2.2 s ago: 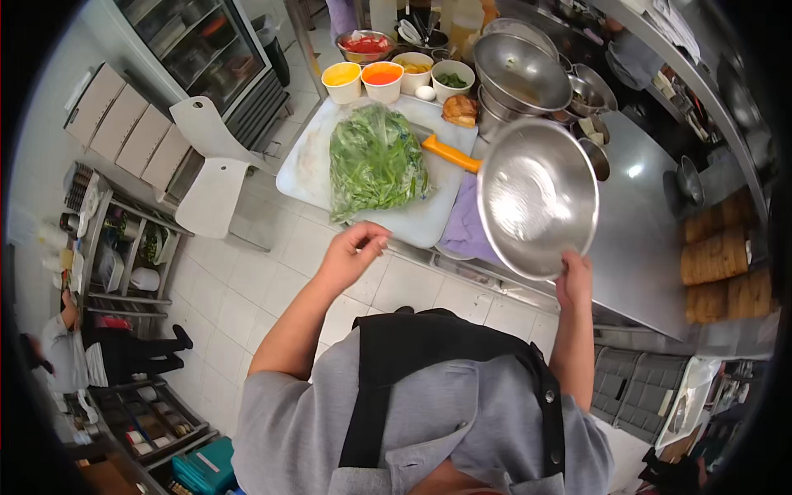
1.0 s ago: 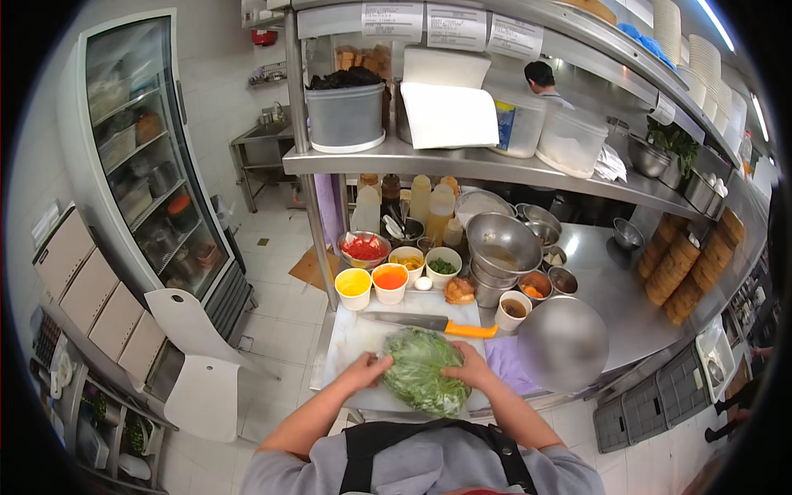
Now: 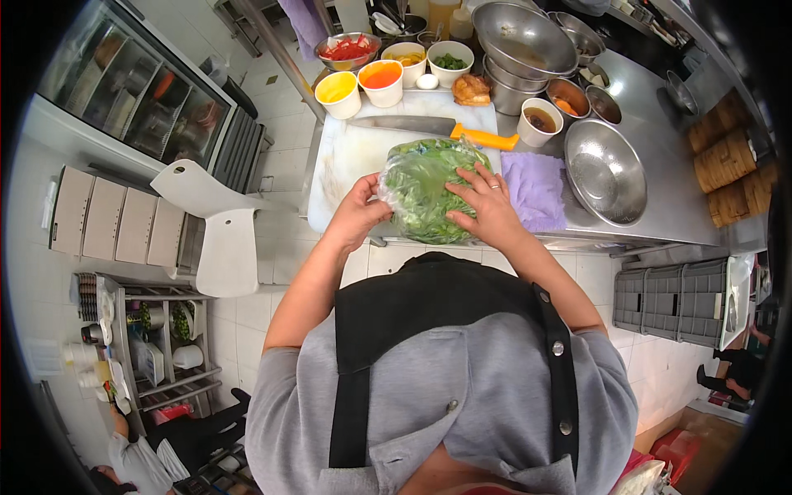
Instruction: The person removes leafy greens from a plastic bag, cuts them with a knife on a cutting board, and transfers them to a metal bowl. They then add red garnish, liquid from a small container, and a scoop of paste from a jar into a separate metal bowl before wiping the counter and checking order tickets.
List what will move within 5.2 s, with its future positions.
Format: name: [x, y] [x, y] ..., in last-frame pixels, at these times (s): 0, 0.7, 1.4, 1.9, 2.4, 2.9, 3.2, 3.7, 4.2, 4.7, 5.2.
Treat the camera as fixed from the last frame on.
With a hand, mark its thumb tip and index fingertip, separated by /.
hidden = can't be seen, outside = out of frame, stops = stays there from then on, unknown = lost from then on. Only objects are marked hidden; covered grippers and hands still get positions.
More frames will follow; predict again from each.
clear plastic bag: [432, 188] [427, 183] [456, 188] [448, 187] [441, 193] [456, 190] stops
bunch of leafy greens: [434, 191] [428, 196] [454, 198] [447, 204] [442, 206] [458, 193] stops
left hand: [389, 201]/[390, 181] [405, 151]/[399, 154] [418, 173]/[422, 162] [429, 174]/[422, 163] [416, 168]/[416, 159] [411, 193]/[410, 187] [409, 202]/[405, 194] [411, 200]/[408, 198] [411, 205]/[406, 199] [413, 190]/[408, 189] [408, 182]/[407, 182]
right hand: [456, 214]/[455, 185] [440, 172]/[444, 153] [437, 183]/[440, 172] [449, 177]/[442, 170] [435, 171]/[435, 164] [422, 196]/[426, 191] [417, 203]/[419, 196] [419, 205]/[425, 199] [419, 209]/[425, 201] [426, 197]/[427, 190] [427, 189]/[426, 180]

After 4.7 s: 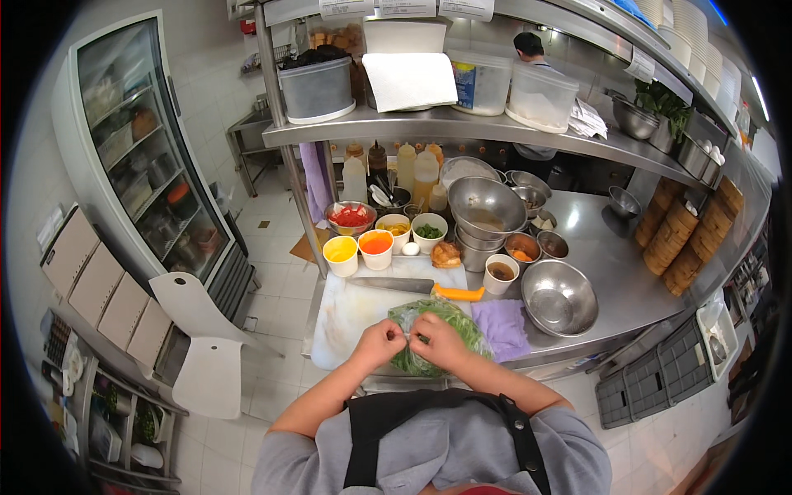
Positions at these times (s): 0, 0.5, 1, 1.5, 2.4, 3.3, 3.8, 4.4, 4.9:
clear plastic bag: [434, 334] [434, 333] [419, 328] [413, 320] [399, 295] [401, 326] [418, 322] stops
bunch of leafy greens: [437, 335] [437, 336] [424, 335] [421, 331] [396, 295] [390, 323] [402, 319] stops
left hand: [402, 338]/[397, 337] [398, 331]/[397, 332] [377, 325]/[371, 324] [370, 310]/[365, 311] [384, 322]/[379, 324] [439, 395]/[439, 394] [362, 314]/[369, 323] [379, 327]/[380, 328] [397, 345]/[390, 329]
right hand: [414, 342]/[414, 336] [414, 336]/[414, 328] [438, 297]/[437, 293] [439, 318]/[440, 306] [446, 255]/[433, 253] [422, 336]/[421, 297] [440, 330]/[438, 305] [429, 340]/[432, 312] [418, 328]/[426, 306]

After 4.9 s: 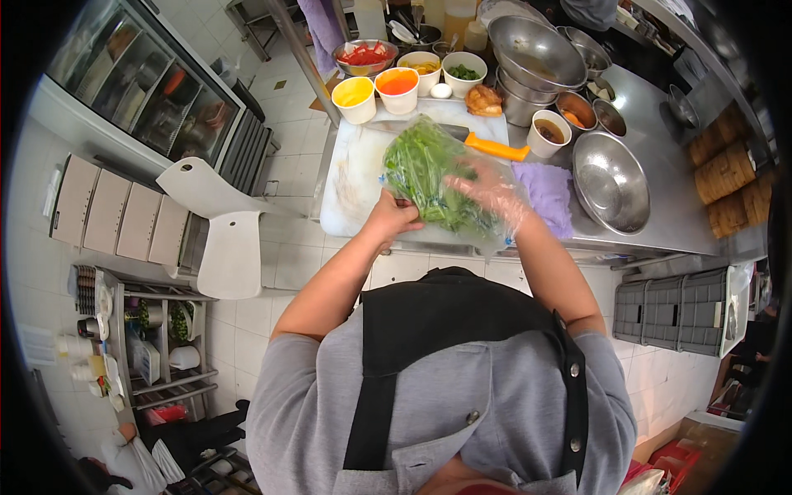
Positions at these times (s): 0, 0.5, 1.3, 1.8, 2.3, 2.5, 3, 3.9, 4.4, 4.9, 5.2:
clear plastic bag: [448, 181] [441, 181] [439, 177] [443, 185] [441, 191] [442, 187] [415, 177] [378, 176] [308, 163] [319, 121] [411, 116]
bunch of leafy greens: [432, 177] [426, 174] [428, 176] [419, 182] [419, 188] [420, 185] [414, 176] [424, 179] [428, 179] [441, 177] [459, 180]
left hand: [421, 206]/[414, 185] [426, 199]/[423, 189] [364, 191]/[363, 199] [396, 202]/[395, 179] [370, 129]/[386, 132] [369, 123]/[387, 129] [323, 129]/[332, 147] [311, 169]/[305, 172] [247, 167]/[257, 156] [277, 119]/[273, 104] [384, 98]/[381, 77]
right hand: [446, 188]/[458, 161] [438, 212]/[454, 159] [458, 208]/[459, 157] [460, 216]/[452, 155] [459, 201]/[442, 176] [464, 194]/[445, 162] [476, 185]/[451, 163] [488, 186]/[462, 160] [482, 192]/[460, 160] [485, 200]/[470, 141] [432, 155]/[470, 75]

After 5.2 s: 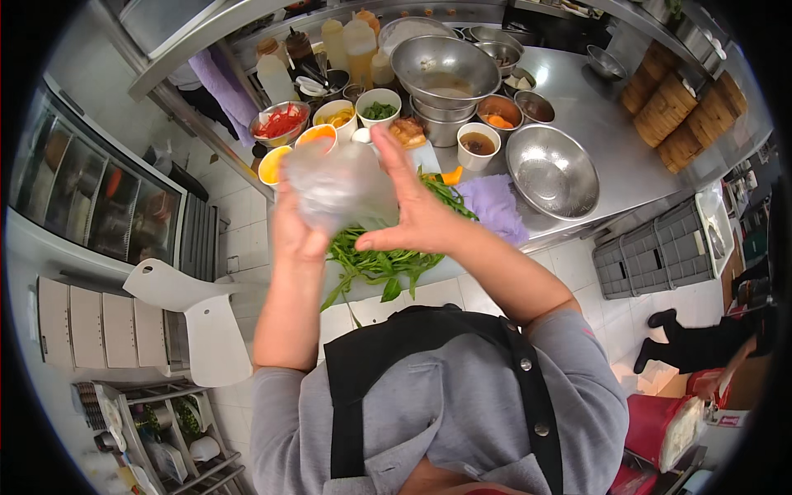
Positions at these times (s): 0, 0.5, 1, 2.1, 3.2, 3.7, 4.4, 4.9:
clear plastic bag: [334, 183] [435, 61] [451, 73] stops
bunch of leafy greens: [394, 241] [419, 219] [403, 224] [405, 204] [411, 201] [397, 210] stops
orange-handled knife: [427, 178] [427, 178] [427, 178] [483, 199] [412, 225] [408, 216] [397, 267] [373, 234]
left hand: [303, 174]/[296, 151] [386, 250]/[374, 182] [374, 280]/[390, 206] [388, 237]/[374, 192] [387, 225]/[373, 196] [395, 229]/[363, 177] [375, 254]/[349, 211] [374, 254]/[348, 213]
right hand: [362, 223]/[376, 133] [456, 57]/[443, 37] [422, 131]/[413, 127] [521, 263]/[528, 230] [439, 263]/[431, 227] [441, 266]/[441, 231] [445, 311]/[432, 275] [406, 270]/[390, 237]

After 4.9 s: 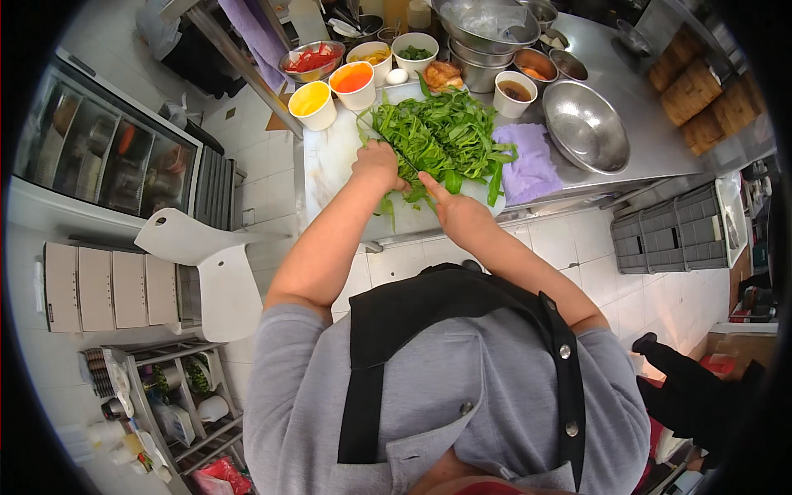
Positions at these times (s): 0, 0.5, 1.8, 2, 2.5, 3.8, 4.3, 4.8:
bunch of leafy greens: [436, 142] [427, 150] [428, 157] [420, 159] [408, 141] [575, 130] [589, 129] [589, 129]
orange-handled knife: [410, 167] [446, 125] [489, 121] stops
left hand: [406, 193]/[379, 151] [403, 147]/[366, 121] [407, 216]/[387, 130] [412, 205]/[396, 131] [397, 157]/[390, 120] [568, 154]/[557, 103] [528, 93]/[521, 91] [413, 143]/[406, 133]
right hand: [440, 209]/[425, 173] [485, 192]/[487, 149] [483, 182]/[439, 126] [458, 185]/[412, 126] [414, 141]/[411, 115] [584, 157]/[577, 106] [602, 93]/[608, 96] [453, 124]/[445, 111]

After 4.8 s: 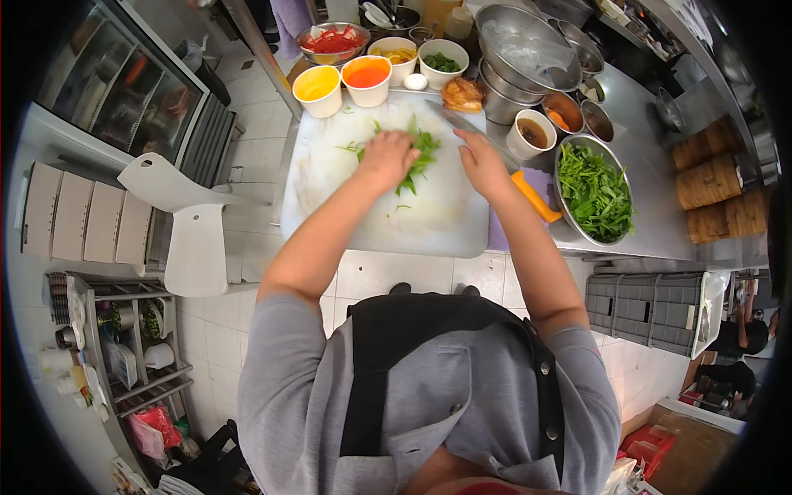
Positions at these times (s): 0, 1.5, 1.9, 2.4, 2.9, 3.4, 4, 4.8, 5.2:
left hand: [415, 155]/[411, 142] [387, 176]/[387, 151] [607, 172]/[610, 143] [597, 179]/[613, 168] [402, 183]/[403, 163] [385, 173]/[389, 162] [396, 176]/[392, 171] [588, 202]/[598, 196] [476, 156]/[484, 142]
right hand: [462, 149]/[458, 132] [391, 173]/[380, 157] [603, 171]/[606, 148] [622, 195]/[613, 186] [534, 207]/[525, 197] [499, 223]/[493, 216] [533, 254]/[527, 248] [627, 198]/[628, 194] [503, 225]/[494, 205]

